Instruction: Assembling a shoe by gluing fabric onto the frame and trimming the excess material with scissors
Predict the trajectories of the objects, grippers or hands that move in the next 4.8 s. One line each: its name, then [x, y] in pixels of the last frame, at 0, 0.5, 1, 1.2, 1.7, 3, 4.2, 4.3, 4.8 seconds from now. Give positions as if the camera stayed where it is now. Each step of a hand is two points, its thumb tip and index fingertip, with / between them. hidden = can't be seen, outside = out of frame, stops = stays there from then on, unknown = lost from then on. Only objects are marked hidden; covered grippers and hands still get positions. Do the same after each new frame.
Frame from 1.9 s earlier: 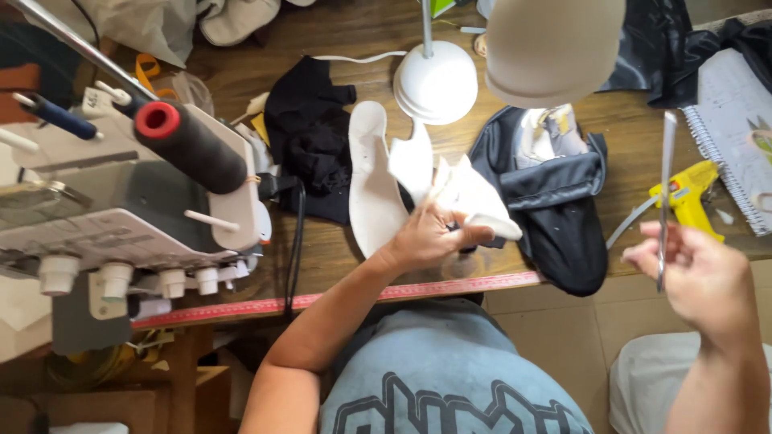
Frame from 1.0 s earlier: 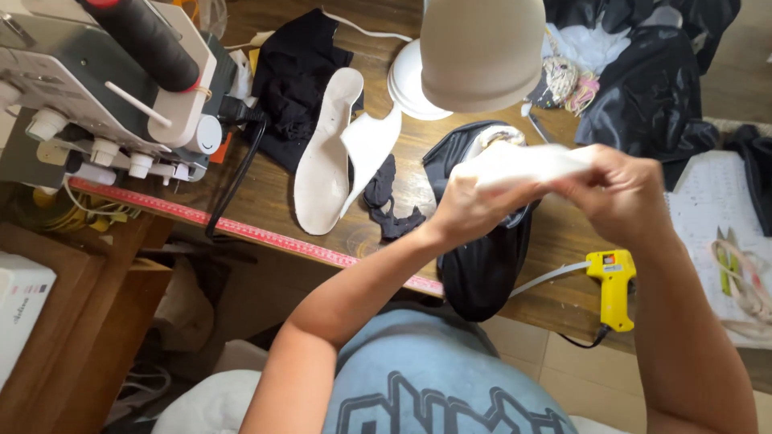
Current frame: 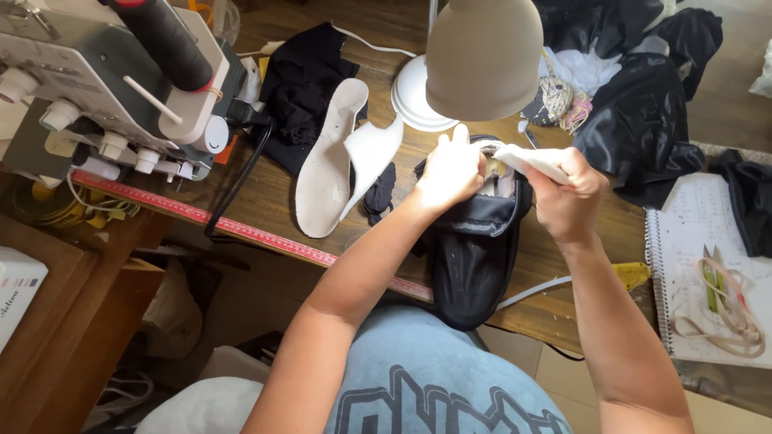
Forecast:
metal scissors: [532, 140] [532, 140] [532, 140] [532, 140] [532, 140] [532, 140] [532, 140] [532, 140] [557, 170]
white foam padding piece: [532, 160] [505, 166] [501, 146] [506, 145] [502, 144] [511, 149] [539, 168] [537, 171] [462, 171]
black fabric-covered shoe: [474, 231] [475, 229] [471, 229] [474, 229] [473, 227] [469, 230] [471, 211] stops
left hand: [475, 171]/[477, 174] [484, 160]/[481, 138] [499, 151]/[477, 157] [501, 155]/[490, 147] [483, 150]/[481, 157] [492, 162]/[509, 128] [522, 176]/[544, 115] [521, 184]/[545, 146] [472, 187]/[461, 170]
right hand: [520, 157]/[538, 164] [518, 153]/[515, 167] [523, 154]/[529, 159] [522, 155]/[530, 154] [522, 153]/[527, 148] [521, 162]/[529, 168] [565, 144]/[588, 126] [578, 133]/[590, 116] [560, 206]/[571, 200]

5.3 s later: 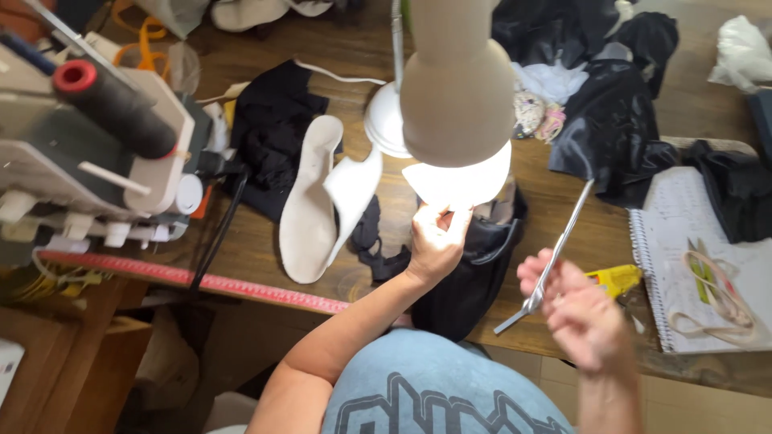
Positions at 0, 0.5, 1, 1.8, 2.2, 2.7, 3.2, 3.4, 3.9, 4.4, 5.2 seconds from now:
metal scissors: [556, 253] [624, 268] [623, 257] [602, 250] [600, 265] [548, 286] [567, 288] [580, 288] [592, 283] [599, 261] [695, 255]
white foam padding piece: [461, 181] [535, 244] [540, 248] [525, 238] [525, 222] [532, 225] [551, 225] [560, 227] [563, 227] [561, 220] [641, 295]
left hand: [470, 205]/[473, 197] [525, 251]/[529, 212] [534, 259]/[532, 209] [527, 237]/[543, 240] [545, 229]/[531, 228] [556, 238]/[537, 231] [590, 235]/[571, 243] [600, 245]/[580, 248] [613, 242]/[588, 242] [601, 236]/[582, 238] [564, 255]/[572, 239]
right hand: [562, 297]/[543, 253] [546, 262]/[582, 244] [532, 255]/[589, 256] [548, 253]/[565, 254] [553, 292]/[553, 270] [519, 323]/[513, 309] [534, 323]/[535, 326] [547, 331]/[546, 303] [556, 318]/[557, 309] [564, 287]/[563, 286] [696, 267]/[703, 256]

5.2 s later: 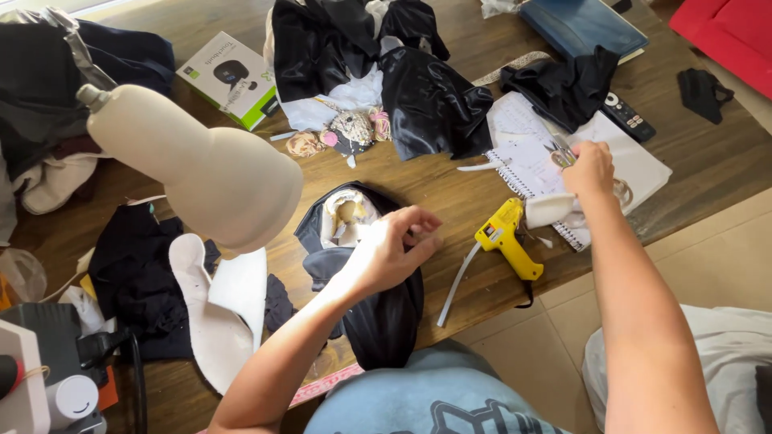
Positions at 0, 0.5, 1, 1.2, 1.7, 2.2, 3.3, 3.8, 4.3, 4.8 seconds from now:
white foam padding piece: [549, 210] [534, 200] [480, 203] [387, 194] [342, 197] [344, 203] [348, 201] [346, 190] stops
left hand: [435, 240]/[435, 221] [446, 274]/[446, 257] [446, 255]/[424, 211] [361, 210]/[352, 207] [339, 215]/[332, 215] [328, 211]/[330, 214] [334, 209]/[336, 192] [342, 204]/[339, 186] [351, 193]/[344, 174] [353, 200]/[342, 181]
right hand: [570, 164]/[569, 151] [533, 199]/[535, 166] [494, 196]/[482, 186] [389, 198]/[384, 182] [349, 202]/[353, 207] [358, 203]/[352, 207] [357, 201]/[362, 208] [346, 195]/[357, 192] [350, 196]/[355, 170] [352, 206]/[356, 179]

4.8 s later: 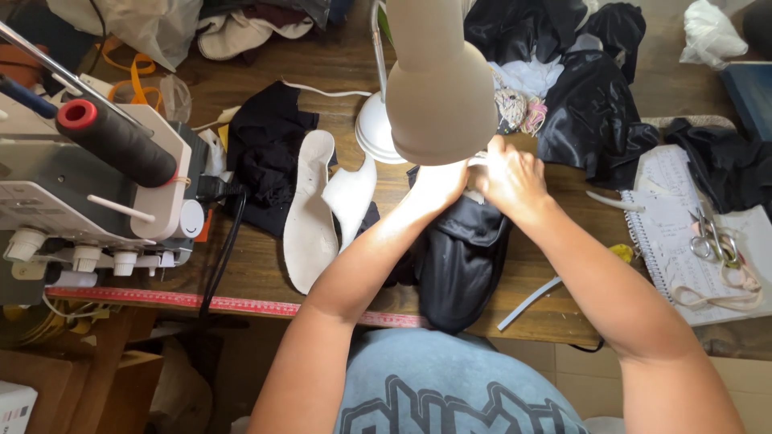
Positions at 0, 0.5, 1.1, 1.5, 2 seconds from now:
right hand: [479, 178]/[495, 156] [485, 171]/[502, 164] [483, 164]/[496, 160] [487, 162]/[496, 152] [489, 163]/[500, 154]

